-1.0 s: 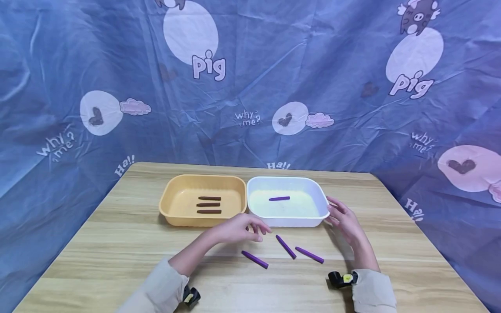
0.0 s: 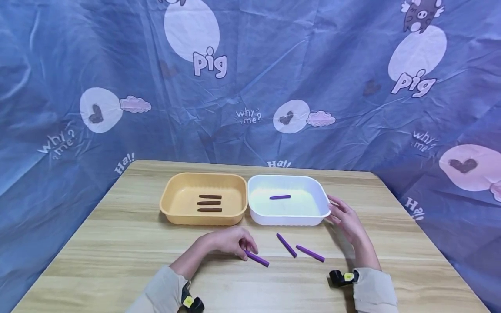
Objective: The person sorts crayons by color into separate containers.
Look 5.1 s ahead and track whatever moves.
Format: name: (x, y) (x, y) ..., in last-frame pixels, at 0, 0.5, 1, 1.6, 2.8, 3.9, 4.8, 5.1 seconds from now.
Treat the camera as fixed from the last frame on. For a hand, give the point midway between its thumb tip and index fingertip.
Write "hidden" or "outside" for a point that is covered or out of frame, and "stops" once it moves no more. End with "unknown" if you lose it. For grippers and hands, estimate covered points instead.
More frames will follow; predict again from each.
purple crayon: (257, 258) (258, 258) (260, 252) (266, 242) (281, 217) (285, 201) (281, 200) (280, 203)
left hand: (256, 261) (256, 260) (260, 256) (266, 246) (282, 220) (287, 204) (283, 201) (284, 199)

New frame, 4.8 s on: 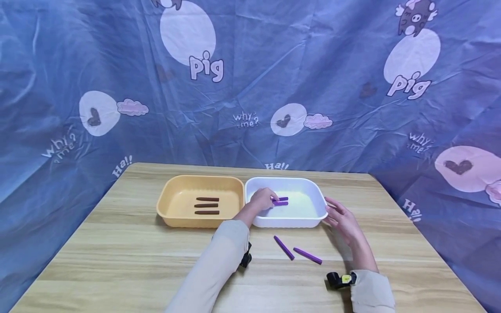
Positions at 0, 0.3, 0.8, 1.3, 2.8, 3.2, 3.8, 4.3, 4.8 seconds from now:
purple crayon: (283, 248) (283, 248) (283, 248) (283, 248) (285, 249) (285, 250) (286, 249) (290, 245) (294, 240)
left hand: (281, 204) (282, 202) (282, 203) (287, 209) (286, 249) (286, 252) (287, 252) (290, 249) (294, 244)

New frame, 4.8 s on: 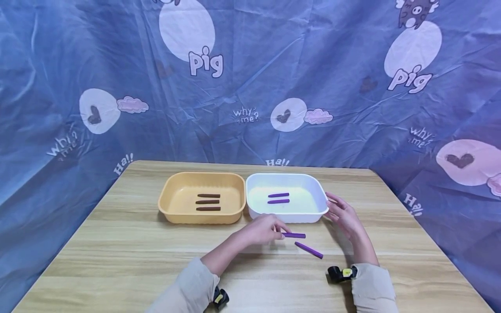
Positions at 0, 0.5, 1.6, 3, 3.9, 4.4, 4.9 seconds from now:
purple crayon: (294, 235) (296, 224) (288, 195) (281, 199) stops
left hand: (293, 238) (296, 226) (288, 197) (282, 198) (287, 200) (296, 214) (308, 237)

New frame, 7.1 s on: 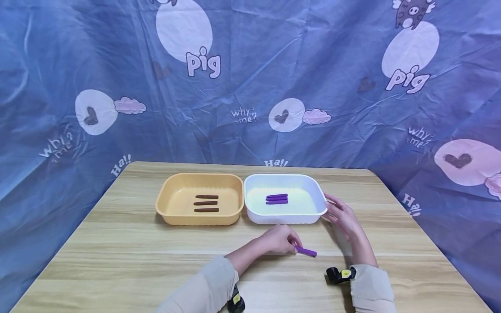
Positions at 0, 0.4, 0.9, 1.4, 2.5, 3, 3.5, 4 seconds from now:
purple crayon: (305, 251) (306, 247) (305, 242) (308, 237) (294, 197) (288, 191) (282, 188) (277, 190)
left hand: (305, 255) (305, 251) (304, 245) (307, 239) (294, 199) (289, 192) (283, 190) (278, 192)

